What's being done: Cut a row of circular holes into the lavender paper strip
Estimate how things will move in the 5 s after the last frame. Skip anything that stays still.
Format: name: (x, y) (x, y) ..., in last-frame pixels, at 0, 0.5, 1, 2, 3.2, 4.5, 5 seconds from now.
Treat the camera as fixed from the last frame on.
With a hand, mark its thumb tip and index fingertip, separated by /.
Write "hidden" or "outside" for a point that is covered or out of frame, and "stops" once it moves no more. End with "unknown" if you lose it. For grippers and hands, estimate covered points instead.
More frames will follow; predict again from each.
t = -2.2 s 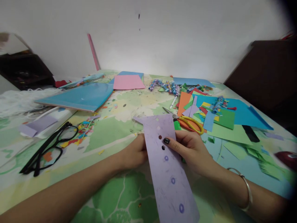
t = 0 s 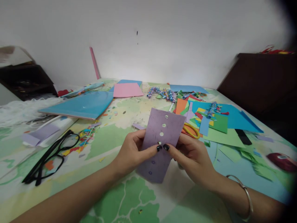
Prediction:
wide lavender paper strip with holes: (160, 146) (158, 145) (159, 147) (156, 149) (145, 139) (142, 129) (144, 130)
red and yellow scissors: (190, 129) (190, 129) (190, 129) (190, 129) hidden (172, 143) (172, 141)
left hand: (162, 146)/(162, 141) (160, 144)/(159, 142) (159, 144)/(158, 133) (156, 141)/(159, 132) (145, 131)/(151, 121) (141, 121)/(148, 116) (141, 120)/(148, 117)
right hand: (166, 147)/(167, 150) (165, 148)/(162, 148) (164, 146)/(159, 139) (175, 145)/(164, 138) unknown

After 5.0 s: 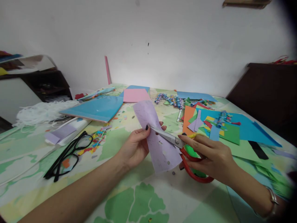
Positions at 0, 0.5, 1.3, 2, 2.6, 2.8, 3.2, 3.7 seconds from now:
wide lavender paper strip with holes: (156, 136) (155, 136) (154, 137) (152, 135) (152, 136) (151, 136) (150, 136) (150, 137)
left hand: (154, 126)/(160, 124) (153, 126)/(160, 125) (150, 126)/(159, 125) (150, 125)/(155, 123) (148, 126)/(150, 126) (148, 126)/(150, 127) (151, 125)/(151, 126) (149, 124)/(153, 127)

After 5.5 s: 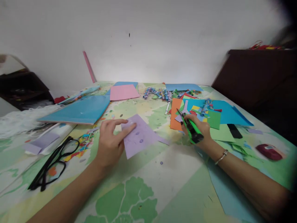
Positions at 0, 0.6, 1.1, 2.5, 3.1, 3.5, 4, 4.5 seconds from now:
wide lavender paper strip with holes: (138, 136) (189, 144) (197, 139) (195, 145) (203, 140) (200, 140) (199, 142) (187, 148)
red and yellow scissors: hidden (193, 124) (206, 122) (197, 123) (208, 124) (205, 125) (203, 124) (192, 124)
green utility knife: hidden (204, 147) (215, 141) (213, 144) (225, 141) (222, 142) (220, 142) (206, 150)
narrow lavender paper offcut: (161, 139) (153, 135) (154, 143) (117, 128) (161, 127) (135, 137) (87, 155) (92, 180)
left hand: (130, 133)/(138, 126) (157, 139)/(158, 130) (154, 142)/(154, 136) (120, 134)/(119, 127) (163, 146)/(161, 138) (130, 129)/(128, 121) (96, 153)/(96, 145) (107, 163)/(109, 152)

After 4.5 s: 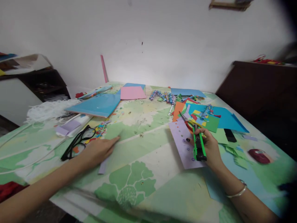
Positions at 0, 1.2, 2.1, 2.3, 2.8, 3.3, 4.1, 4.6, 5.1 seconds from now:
wide lavender paper strip with holes: (184, 143) (162, 148) (163, 149) (163, 149) (163, 148) (163, 149) (163, 149) (163, 148) (164, 146)
green utility knife: (199, 145) (193, 127) (185, 130) (185, 132) (194, 139) (196, 140) (197, 141) (199, 141) (197, 138)
narrow lavender paper offcut: (104, 161) (111, 131) stops
left hand: (116, 149)/(118, 141) (174, 192)/(176, 164) (172, 184)/(176, 164) (172, 183)/(175, 162) (172, 182)/(171, 160) (172, 182)/(171, 160) (171, 182)/(171, 161) (171, 182)/(172, 161) (163, 156)/(163, 147)
right hand: (188, 140)/(196, 135) (173, 133)/(175, 133) (167, 135)/(167, 140) (165, 136)/(165, 133) (168, 146)/(165, 144) stops

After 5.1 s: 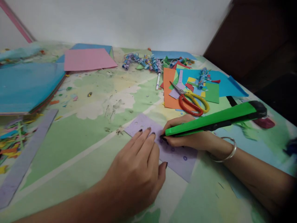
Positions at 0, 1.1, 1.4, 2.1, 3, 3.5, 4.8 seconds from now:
wide lavender paper strip with holes: (161, 144) (159, 144) (159, 145) (158, 144) (154, 145) stops
green utility knife: (214, 120) (225, 133) (209, 121) (221, 112) (213, 120) (214, 121) (212, 125)
left hand: (164, 164)/(160, 146) (167, 167)/(159, 142) (165, 163)/(160, 143) (162, 160)/(159, 144) (164, 162)/(162, 151) (161, 161)/(160, 149) (157, 161)/(160, 151)
right hand: (167, 139)/(162, 138) (166, 140)/(163, 141) (165, 143)/(162, 140) (167, 128)/(169, 130) (160, 141)/(160, 141) stops

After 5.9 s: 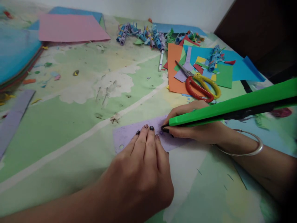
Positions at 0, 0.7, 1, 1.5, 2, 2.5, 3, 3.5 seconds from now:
wide lavender paper strip with holes: (157, 135) (157, 135) (157, 132) (160, 134) (160, 134) (160, 134) (166, 138) (166, 138)
green utility knife: (233, 106) (233, 108) (240, 116) (236, 98) (232, 98) (238, 96) (232, 96) (233, 94)
left hand: (159, 152)/(165, 140) (159, 152)/(165, 139) (163, 154)/(160, 143) (176, 172)/(167, 142) (176, 173)/(166, 142) (181, 178)/(166, 143) (184, 179)/(167, 144) (188, 183)/(166, 144)

